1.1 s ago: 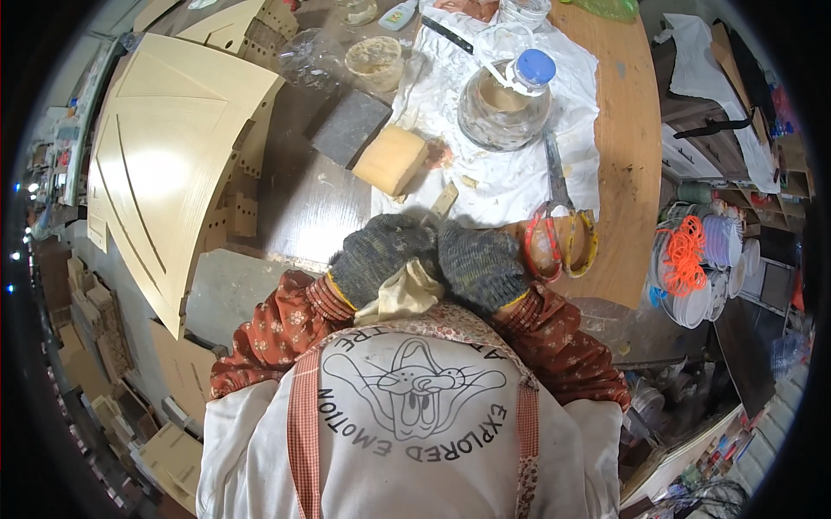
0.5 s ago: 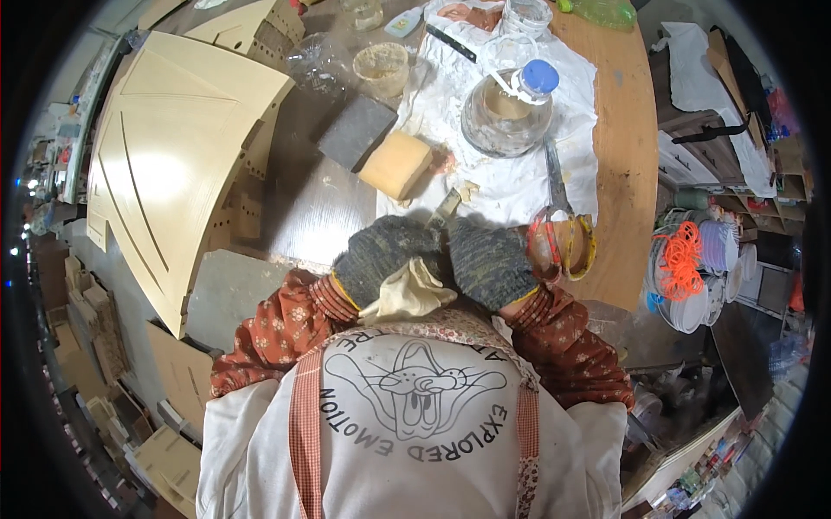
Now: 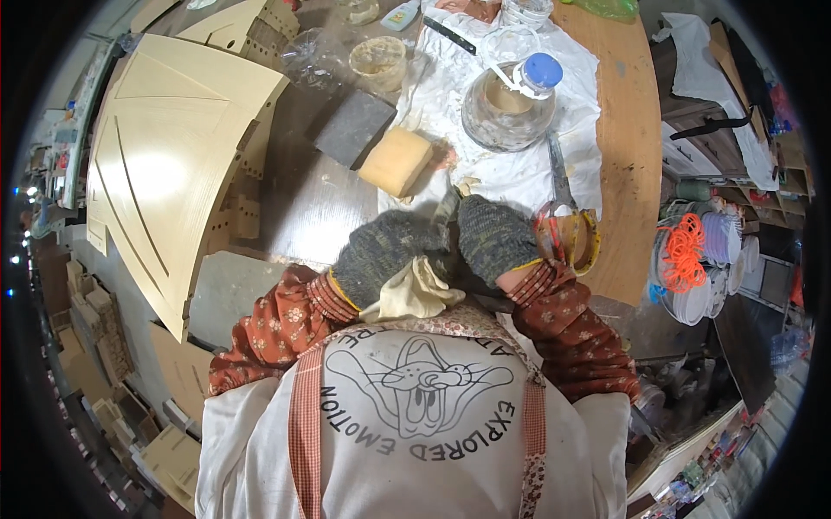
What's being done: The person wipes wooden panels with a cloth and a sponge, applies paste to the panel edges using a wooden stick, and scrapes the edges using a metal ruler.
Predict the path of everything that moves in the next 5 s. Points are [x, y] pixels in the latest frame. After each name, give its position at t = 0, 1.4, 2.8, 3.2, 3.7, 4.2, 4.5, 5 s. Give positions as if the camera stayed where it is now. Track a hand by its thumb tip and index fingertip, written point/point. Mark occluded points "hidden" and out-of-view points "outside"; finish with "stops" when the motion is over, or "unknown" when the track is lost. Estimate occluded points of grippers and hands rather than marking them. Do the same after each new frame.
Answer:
paste-smeared metal ruler scraper: [445, 209] [438, 217] [440, 216] [427, 209] [389, 215] [381, 220] [377, 226] [346, 227]
crumpled cream cloth: [414, 292] [408, 302] [414, 297] [393, 299] [375, 305] [368, 313] [363, 319] [343, 322]
short black flat blade: hidden hidden [465, 210] [466, 208] [481, 180] [495, 153] [476, 215] [429, 217]
left hand: [425, 266]/[438, 238] [422, 248]/[423, 229] [414, 265]/[430, 241] [388, 261]/[402, 242] [368, 268]/[379, 246] [360, 273]/[363, 251] [353, 278]/[358, 256] [335, 282]/[335, 261]
right hand: [464, 226]/[469, 222] [440, 253]/[438, 227] [464, 235]/[474, 227] [465, 236]/[478, 227] [511, 192]/[511, 177] [502, 178]/[497, 164] [503, 221]/[497, 207] [467, 222]/[462, 206]

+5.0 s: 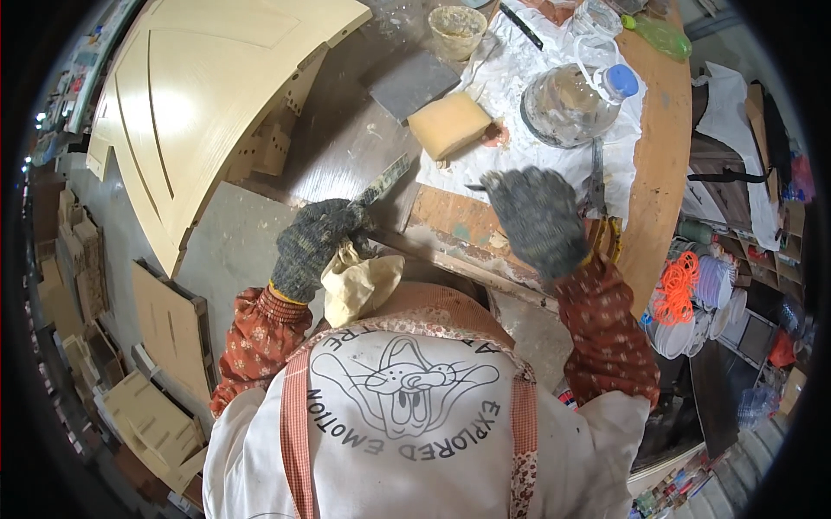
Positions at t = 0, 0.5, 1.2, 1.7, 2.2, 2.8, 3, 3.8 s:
paste-smeared metal ruler scraper: [383, 183] [371, 190] [395, 197] [417, 198] [382, 175] [391, 206] [388, 220] [315, 191]
crumpled cream cloth: [358, 283] [349, 287] [353, 289] [361, 286] [331, 271] [325, 281] [321, 294] [357, 265]
short black flat blade: [484, 188] [475, 194] [512, 192] [555, 190] [562, 193] stops
small clump of beige paste scrapings: [497, 240] [497, 240] [497, 240] [497, 240] [497, 240] [491, 252] [522, 273] [430, 123]
left hand: [358, 239]/[364, 216] [343, 240]/[353, 225] [353, 243]/[369, 228] [377, 226]/[388, 213] [344, 211]/[349, 206] [351, 230]/[367, 210] [348, 246]/[360, 239] [318, 228]/[328, 226]
right hand: [510, 204]/[508, 187] [501, 199]/[485, 185] [532, 206]/[529, 198] [563, 208]/[557, 188] [495, 263]/[516, 219] [497, 269]/[500, 250] [523, 281]/[520, 272] [441, 137]/[425, 128]

